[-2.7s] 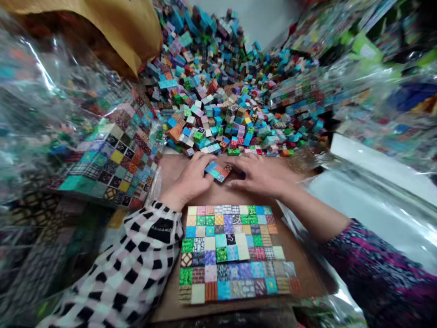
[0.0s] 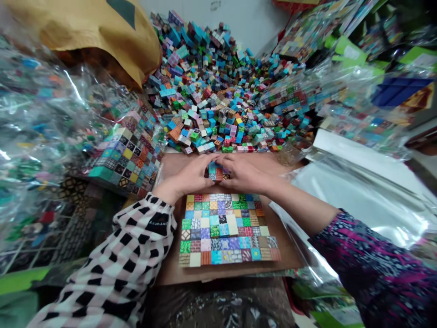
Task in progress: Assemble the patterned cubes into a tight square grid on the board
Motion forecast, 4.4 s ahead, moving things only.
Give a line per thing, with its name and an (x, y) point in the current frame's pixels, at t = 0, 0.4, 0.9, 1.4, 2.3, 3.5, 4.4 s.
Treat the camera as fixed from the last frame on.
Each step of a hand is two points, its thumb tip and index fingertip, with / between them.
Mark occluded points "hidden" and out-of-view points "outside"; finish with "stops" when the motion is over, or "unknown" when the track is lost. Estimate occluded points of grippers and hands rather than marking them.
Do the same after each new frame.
pink, blue and orange cube cluster: (218, 171) (214, 174) (209, 175) (206, 179) stops
left hand: (211, 181)/(223, 156) (209, 186)/(212, 159) (203, 178)/(204, 162) (200, 180)/(199, 166) (202, 183)/(202, 164) (213, 243)/(212, 219) (214, 268)/(218, 216)
right hand: (222, 181)/(211, 168) (212, 185)/(206, 166) (208, 193)/(200, 164) (211, 183)/(202, 169) (209, 185)/(196, 167) (232, 227)/(222, 218) (226, 267)/(220, 222)

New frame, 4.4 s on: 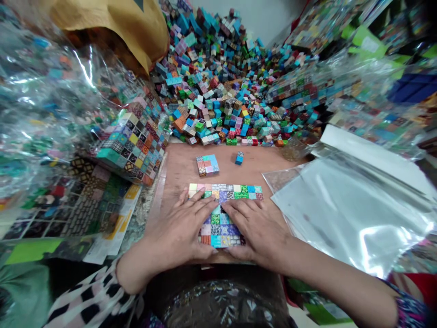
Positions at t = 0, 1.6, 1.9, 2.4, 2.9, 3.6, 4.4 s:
pink, blue and orange cube cluster: (208, 165) (211, 166) (210, 167) (202, 189) (198, 193) (199, 194) (201, 190)
left hand: (213, 252)/(219, 204) (207, 177)/(208, 152) (201, 180)/(207, 150) (175, 171)/(185, 166) (165, 180)/(183, 170) (206, 229)/(202, 187) (201, 226)/(203, 196)
right hand: (225, 251)/(221, 210) (215, 174)/(202, 159) (213, 180)/(203, 159) (207, 201)/(204, 184) (201, 200)/(199, 189) (197, 244)/(196, 187) (198, 265)/(203, 210)

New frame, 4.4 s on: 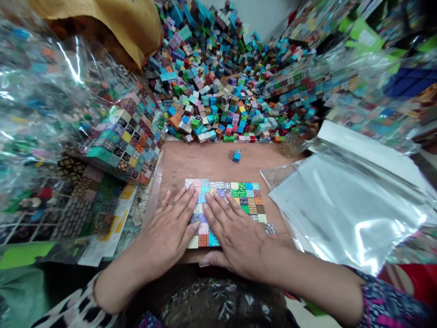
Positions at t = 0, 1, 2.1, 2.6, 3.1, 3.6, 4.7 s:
left hand: (198, 226)/(200, 195) (229, 245)/(232, 217) (223, 241)/(231, 217) (223, 199)/(226, 183) (202, 146)/(202, 140) (202, 140)/(200, 132) (202, 140)/(200, 133)
right hand: (195, 265)/(201, 209) (238, 240)/(232, 218) (242, 243)/(236, 222) (253, 199)/(245, 185) (238, 150)/(230, 140) (223, 132)/(216, 125) unknown

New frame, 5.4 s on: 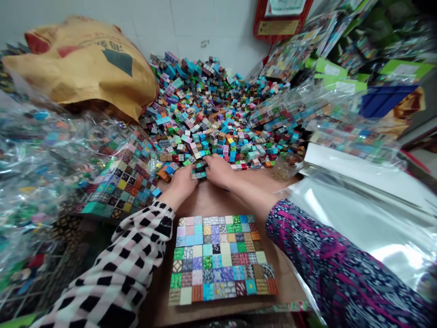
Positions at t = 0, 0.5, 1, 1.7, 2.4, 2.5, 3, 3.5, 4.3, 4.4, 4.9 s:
small blue cube piece: (229, 187) (229, 187) (229, 187) (229, 187) (229, 187) (229, 187) (226, 187) (212, 185) stops
teal and grey cube cluster: (199, 170) (198, 174) (198, 189) (200, 189) (204, 190) (203, 191) (205, 193) (207, 195) stops
left hand: (194, 178)/(195, 167) (195, 179)/(197, 172) (196, 192)/(201, 179) (194, 192)/(202, 181) (202, 196)/(207, 182) (202, 196)/(206, 186) (200, 196)/(208, 189) (205, 201)/(211, 189) (203, 201)/(207, 190) (202, 201)/(207, 188) (207, 200)/(207, 185)
right hand: (208, 168)/(204, 165) (202, 169)/(202, 167) (202, 187)/(197, 185) (205, 194)/(202, 191) (216, 190)/(204, 182) (226, 185)/(214, 178) (227, 190)/(225, 188) (214, 187)/(206, 187) (216, 166)/(214, 163) (216, 165)/(214, 164) (211, 166)/(213, 163)

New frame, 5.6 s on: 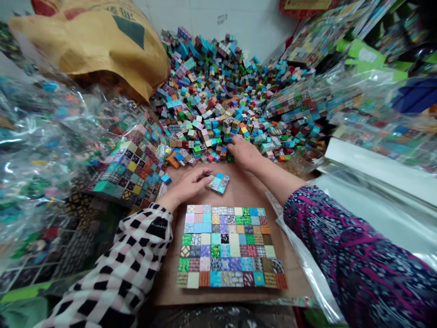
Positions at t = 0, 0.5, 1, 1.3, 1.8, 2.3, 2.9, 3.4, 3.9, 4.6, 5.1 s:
teal and grey cube cluster: (218, 184) (219, 183) (216, 184) (217, 183) (216, 182) (218, 181) (222, 214) (220, 218) stops
red patterned cube piece: hidden (230, 149) (213, 168) (214, 172) (214, 174) (216, 174) (218, 203) (216, 207) stops
single blue cube: (166, 179) (166, 179) (166, 179) (166, 179) (166, 179) (166, 179) (166, 179) (166, 179) (166, 179) (177, 181) (185, 183)
left hand: (212, 178)/(214, 173) (212, 180)/(213, 172) (212, 190)/(209, 165) (213, 191)/(213, 170) (212, 190)/(214, 173) (214, 189)/(214, 174) (202, 207)/(208, 198) (203, 218)/(205, 202) (201, 213)/(202, 196) (183, 183)/(186, 176) (179, 171)/(171, 161)
right hand: (230, 151)/(229, 153) (230, 150)/(230, 152) (211, 172)/(212, 171) (214, 168)/(214, 169) (221, 193)/(213, 173) (216, 192)/(214, 175) (226, 229)/(223, 207) (226, 225)/(217, 209) (220, 251)/(210, 211) (214, 214)/(207, 201) (186, 164)/(180, 150)

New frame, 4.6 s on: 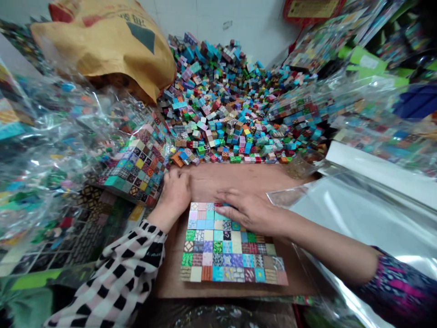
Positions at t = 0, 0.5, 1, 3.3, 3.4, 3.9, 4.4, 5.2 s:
orange, brown and blue cube cluster: (180, 158) (180, 158) (181, 159) (220, 185) (220, 185) (220, 186) (224, 182) (227, 187)
single blue cube: (181, 180) (188, 182) (190, 182) hidden hidden hidden hidden hidden
left hand: (186, 181)/(190, 175) (183, 170)/(175, 160) (182, 164)/(173, 156) (214, 191)/(215, 185) stops
right hand: (217, 211)/(210, 199) (190, 162)/(184, 150) (193, 162)/(188, 154) (225, 195)/(218, 180) (225, 196)/(217, 180) (224, 195)/(217, 182) (223, 191)/(226, 182) (233, 199)/(215, 180)

